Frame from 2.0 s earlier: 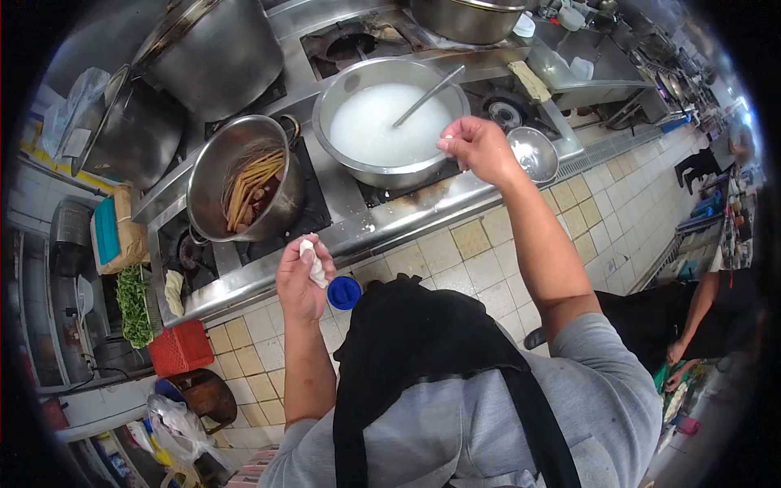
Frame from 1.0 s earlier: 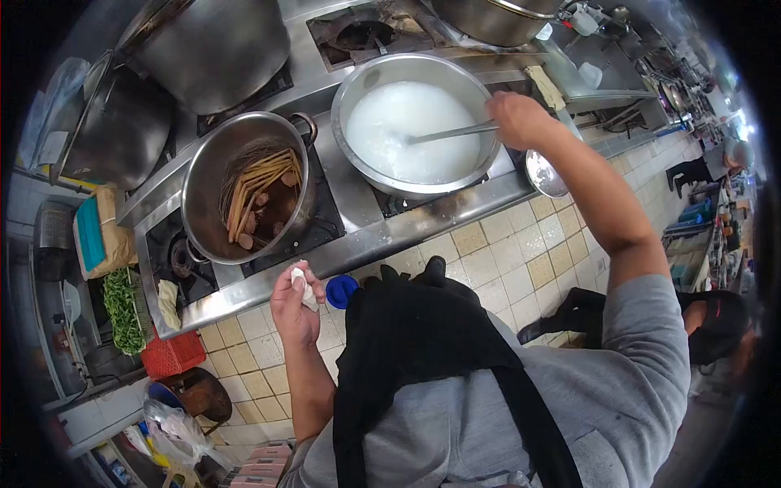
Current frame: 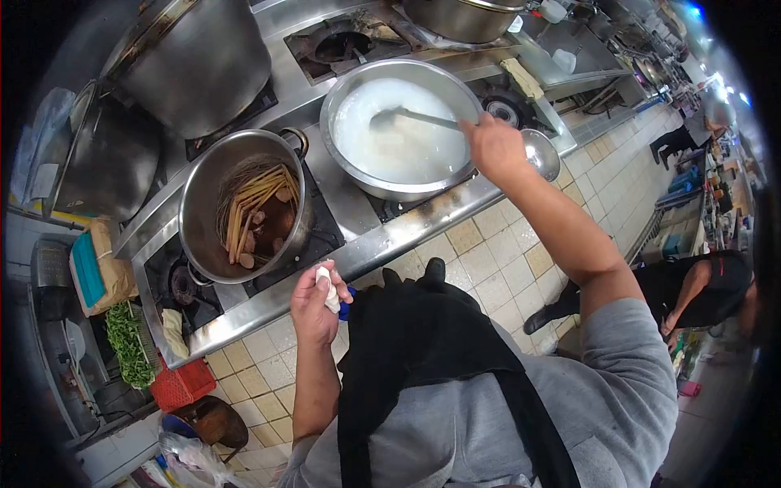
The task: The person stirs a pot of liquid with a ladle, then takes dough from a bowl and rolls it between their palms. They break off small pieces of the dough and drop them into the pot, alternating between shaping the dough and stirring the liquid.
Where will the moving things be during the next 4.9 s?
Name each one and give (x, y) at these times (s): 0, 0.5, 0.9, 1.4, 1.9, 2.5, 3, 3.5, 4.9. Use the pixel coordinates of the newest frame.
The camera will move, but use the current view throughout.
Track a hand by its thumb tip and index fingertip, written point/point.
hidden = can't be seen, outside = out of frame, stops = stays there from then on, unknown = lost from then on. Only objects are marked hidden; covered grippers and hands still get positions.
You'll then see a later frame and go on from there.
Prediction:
long-handled metal stirring ladle: (433, 120) (459, 122) (450, 162) (426, 108) (476, 150) (437, 112) (449, 152) (462, 136) (432, 146)
white lump of dough: (328, 289) (326, 289) (328, 282) (328, 286) (336, 282) (336, 287) (343, 284) (345, 288) (366, 254)
left hand: (324, 278)/(330, 263) (318, 278)/(319, 268) (319, 271)/(322, 261) (329, 281)/(325, 265) (340, 277)/(337, 260) (339, 280)/(333, 265) (340, 275)/(337, 265) (339, 278)/(339, 269) (362, 241)/(365, 232)
right hand: (477, 137)/(473, 133) (514, 132)/(512, 133) (506, 169)/(500, 168) (467, 120)/(460, 116) (526, 158)/(525, 157) (475, 133)/(472, 126) (485, 158)/(478, 151) (513, 139)/(513, 142) (484, 167)/(474, 153)

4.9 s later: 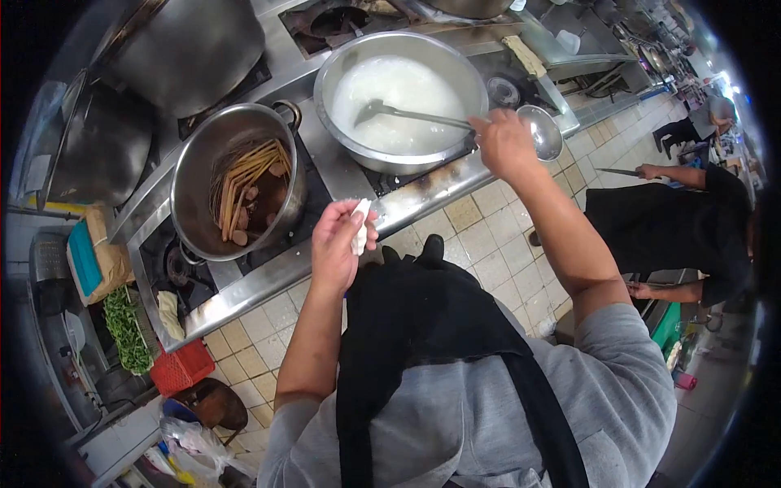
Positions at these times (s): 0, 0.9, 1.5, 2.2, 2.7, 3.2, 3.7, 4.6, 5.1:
white lump of dough: (360, 227) (369, 220) (359, 246) (350, 245) (367, 234) (355, 246) (337, 262) (348, 348) (275, 400)
left hand: (356, 213)/(359, 204) (369, 202)/(369, 200) (353, 233)/(355, 224) (350, 234)/(352, 221) (361, 224)/(364, 215) (357, 229)/(358, 224) (333, 247)/(334, 243) (335, 338)/(335, 332) (267, 393)/(267, 388)
right hand: (484, 139)/(474, 126) (430, 167)/(419, 163) (438, 154)/(429, 151) (444, 132)/(446, 131) (394, 226)/(373, 208) (408, 184)/(399, 178) (448, 130)/(438, 123) (435, 126)/(439, 123) (352, 180)/(363, 167)

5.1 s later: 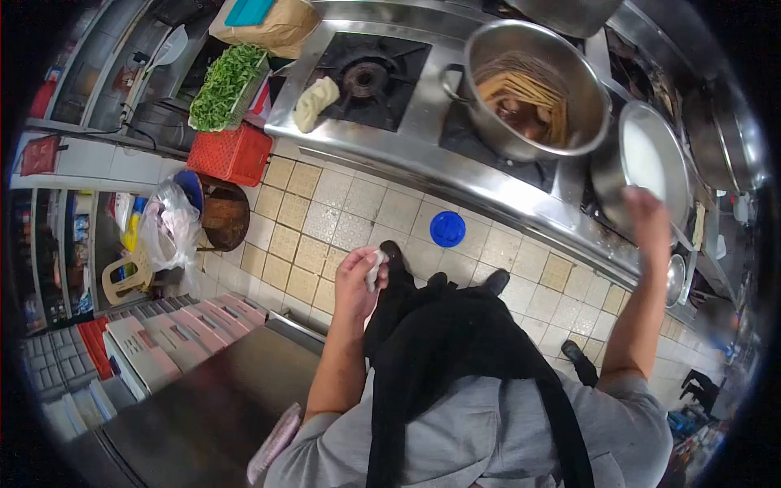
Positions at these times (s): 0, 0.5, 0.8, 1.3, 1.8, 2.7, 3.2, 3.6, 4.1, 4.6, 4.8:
white lump of dough: (373, 270) (269, 284) (298, 261) (407, 247) (451, 267) (359, 259) (492, 292) (580, 314) (596, 247) (599, 206) (606, 199)
crumpled pale yellow cloth: (315, 102) (322, 93) (361, 127) (593, 245) (628, 254) (433, 140) (443, 144) stops
left hand: (373, 256)/(377, 252) (257, 273)/(262, 270) (292, 249)/(296, 249) (404, 233)/(408, 232) (452, 256)/(454, 252) (357, 245)/(361, 239) (497, 275)/(497, 272) (581, 302)/(581, 298) (603, 234)/(607, 235) (601, 203)/(602, 199) (609, 201)/(611, 194)
right hand: (629, 193)/(629, 191) (296, 128)/(299, 101) (357, 156)/(351, 141) (590, 265)/(587, 243) (623, 247)/(634, 243) (430, 165)/(437, 142) (512, 294)/(510, 282) (601, 322)/(601, 314) (671, 273)/(668, 262) (679, 232)/(676, 233) (670, 221)/(669, 227)

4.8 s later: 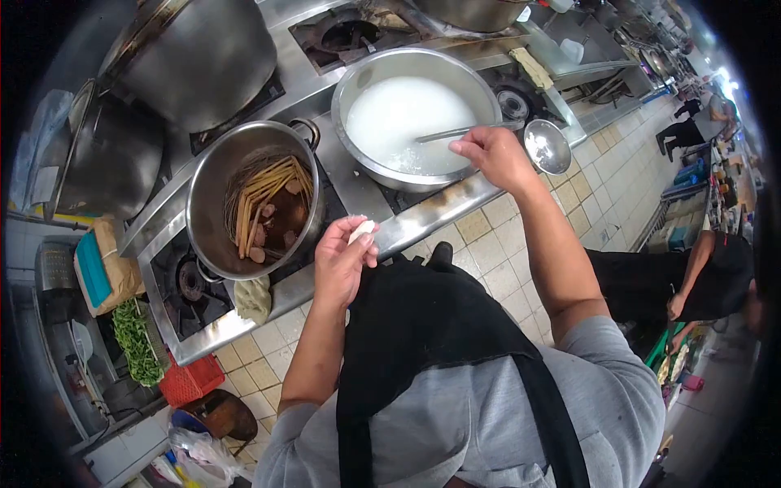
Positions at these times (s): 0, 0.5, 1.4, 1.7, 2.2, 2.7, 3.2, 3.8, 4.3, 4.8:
white lump of dough: (361, 233) (391, 220) (382, 228) (380, 230) (380, 231) (380, 229) (387, 226) (379, 227) (375, 221) (379, 219)
left hand: (364, 234)/(364, 221) (390, 217)/(388, 209) (381, 222)/(380, 217) (378, 225)/(378, 218) (376, 225)/(378, 218) (376, 222)/(381, 211) (384, 222)/(382, 215) (378, 220)/(376, 216) (372, 217)/(373, 209) (378, 221)/(378, 208)
right hand: (457, 150)/(466, 151) (407, 219)/(387, 203) (459, 162)/(446, 161) (460, 154)/(450, 152) (459, 157)/(455, 157) (458, 156)/(463, 154) (411, 220)/(394, 196) (427, 187)/(417, 181) (454, 154)/(444, 148) (450, 148)/(452, 149)

